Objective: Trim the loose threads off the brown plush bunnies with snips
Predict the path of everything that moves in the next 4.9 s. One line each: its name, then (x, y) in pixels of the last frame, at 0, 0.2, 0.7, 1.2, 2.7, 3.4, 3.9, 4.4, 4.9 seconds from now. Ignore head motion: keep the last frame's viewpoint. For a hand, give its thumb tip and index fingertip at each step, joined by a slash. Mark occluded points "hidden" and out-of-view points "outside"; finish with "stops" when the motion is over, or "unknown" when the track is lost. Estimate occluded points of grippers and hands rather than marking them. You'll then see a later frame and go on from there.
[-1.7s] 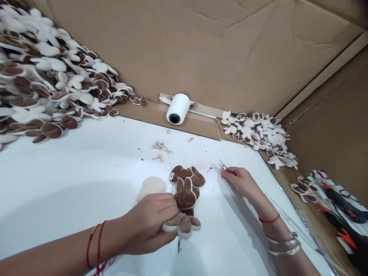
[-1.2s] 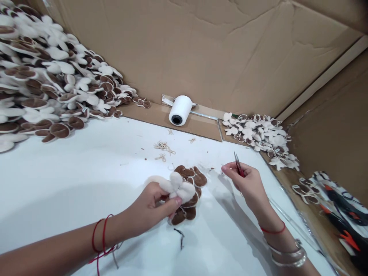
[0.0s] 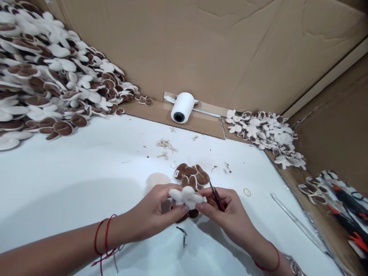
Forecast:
red-handled thread snips: (217, 198) (218, 199) (208, 204) (211, 200) (211, 210) (216, 211) (217, 201) (219, 193) (219, 194)
brown and white plush bunny head: (187, 197) (188, 197) (182, 226) (190, 218) (187, 214) (188, 220) (191, 213) (195, 203) (194, 203)
left hand: (188, 206)/(185, 212) (186, 205)/(185, 212) (180, 210)/(188, 211) (185, 218)/(191, 212) (180, 198)/(177, 209) (170, 180)/(169, 189) (169, 182)/(165, 198) (185, 261)/outside (189, 268)/outside
right hand: (192, 206)/(193, 206) (193, 205)/(192, 206) (185, 224)/(190, 227) (191, 205)/(195, 218) (190, 213)/(198, 221) (192, 215)/(199, 226) (197, 205)/(203, 214) (200, 195)/(205, 204) (200, 194)/(203, 203)

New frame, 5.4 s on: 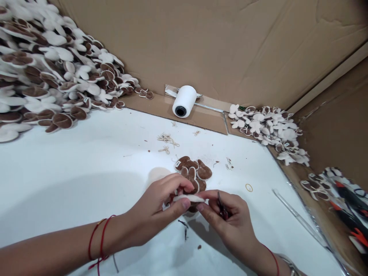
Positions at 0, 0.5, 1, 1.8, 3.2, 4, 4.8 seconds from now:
red-handled thread snips: (222, 208) (223, 196) (219, 203) (221, 209) (210, 205) (205, 209) (207, 216)
brown and white plush bunny head: (189, 200) (195, 204) (194, 201) (191, 208) (189, 188) (187, 194) (187, 203)
left hand: (191, 198)/(193, 194) (187, 219)/(191, 203) (184, 198)/(185, 201) (188, 201)/(188, 193) (190, 190)/(184, 192) (193, 196)/(185, 206) (187, 204)/(187, 211)
right hand: (197, 204)/(193, 205) (199, 209)/(199, 196) (192, 209)/(194, 209) (195, 214)/(194, 216) (207, 192)/(207, 228) (199, 197)/(208, 231) (203, 206)/(210, 238)

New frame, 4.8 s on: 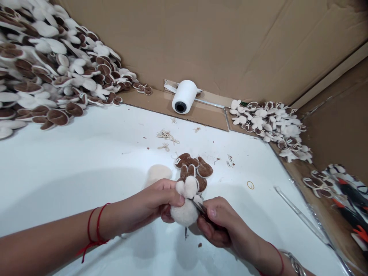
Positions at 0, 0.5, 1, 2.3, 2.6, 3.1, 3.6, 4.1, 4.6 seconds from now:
red-handled thread snips: (207, 215) (211, 207) (218, 203) (226, 185) (226, 201) (217, 202) (213, 211) (218, 195) (214, 206)
brown and white plush bunny head: (186, 202) (186, 191) (190, 203) (171, 215) (181, 198) (196, 202) (193, 207) (198, 202) (195, 209)
left hand: (187, 203)/(186, 210) (187, 194)/(188, 193) unknown
right hand: (204, 206)/(210, 238) (204, 200)/(215, 224) (192, 208)/(204, 212) (210, 189)/(216, 201) (201, 202)/(206, 211) (195, 210)/(216, 219) (188, 223)/(210, 228) (202, 196)/(216, 214) (195, 205)/(210, 224)

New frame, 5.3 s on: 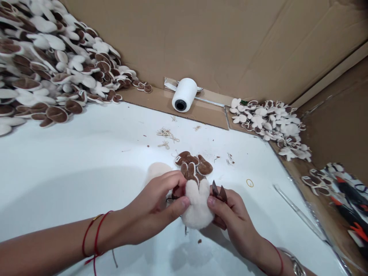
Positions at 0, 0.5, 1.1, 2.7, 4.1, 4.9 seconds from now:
red-handled thread snips: (220, 197) (219, 207) (219, 190) hidden (256, 156) (221, 197)
brown and white plush bunny head: (197, 205) (194, 195) (195, 188) (201, 174) stops
brown plush bunny body with tag: (287, 153) (287, 153) (287, 153) hidden (237, 151) (198, 191)
cream string bow: hidden hidden hidden hidden (242, 150) (197, 186)
left hand: (189, 197)/(183, 205) (194, 192)/(185, 201) (186, 189)/(177, 201) (189, 253)/(193, 243) (184, 204)/(195, 197) (190, 207)/(185, 195)
right hand: (204, 195)/(214, 215) (195, 205)/(199, 200) (203, 186)/(204, 197) unknown

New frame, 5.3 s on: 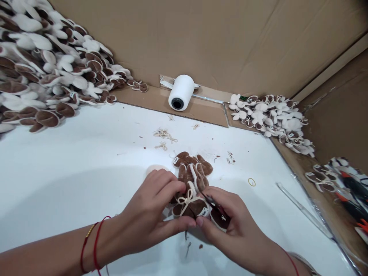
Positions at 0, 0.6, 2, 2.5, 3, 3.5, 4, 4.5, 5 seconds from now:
red-handled thread snips: (217, 211) (210, 221) (215, 210) (220, 216) (202, 232) (203, 229) (204, 232) (209, 231) (209, 231)
brown plush bunny body with tag: (190, 204) (203, 236) (190, 211) (179, 205) (177, 208) (178, 204) (181, 206) (185, 203) (185, 206)
cream string bow: (187, 202) (194, 223) (146, 132) stops
left hand: (192, 219)/(186, 197) (202, 233)/(193, 255) (193, 234)/(193, 200) (183, 208)/(177, 209) (184, 208)/(172, 213) (181, 206)/(172, 211) (182, 210)/(174, 216) (187, 211)/(182, 210) (187, 217)/(181, 216)
right hand: (195, 223)/(198, 222) (186, 264)/(195, 247) (193, 229)/(193, 212) (216, 206)/(211, 236) (191, 220)/(202, 244) (190, 217)/(201, 242) (193, 220)/(202, 245) (197, 215)/(205, 241) (199, 215)/(200, 245)

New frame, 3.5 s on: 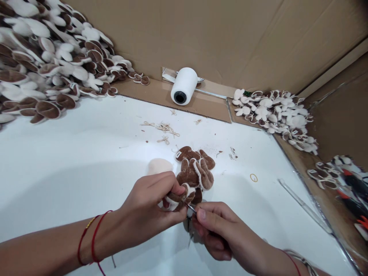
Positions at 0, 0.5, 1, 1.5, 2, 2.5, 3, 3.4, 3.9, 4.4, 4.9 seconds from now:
red-handled thread snips: (206, 221) (207, 224) (212, 223) (212, 223) (214, 218) (212, 216) (213, 218) (212, 219) (212, 219) (212, 222) (210, 227)
brown plush bunny body with tag: (181, 197) (184, 198) (188, 196) (188, 198) (191, 194) (190, 196) (191, 198) (191, 200) (190, 200) (188, 199) (185, 201)
left hand: (184, 198)/(176, 203) (185, 202)/(177, 208) (190, 204)/(185, 202) (190, 209)/(185, 208) (191, 207)/(186, 199) (194, 211)/(183, 206) (194, 213)/(183, 206) (194, 214)/(182, 209) (193, 217)/(181, 211) (187, 213)/(175, 208) (176, 213)/(171, 211)
right hand: (193, 210)/(204, 233) (197, 212)/(205, 236) (201, 207)/(208, 233) (202, 208)/(203, 236) (204, 205)/(203, 231) (202, 204)/(201, 230) (204, 203)/(202, 231) (203, 203)/(202, 232) (200, 199)/(202, 233) (200, 201)/(205, 238) (197, 208)/(204, 244)

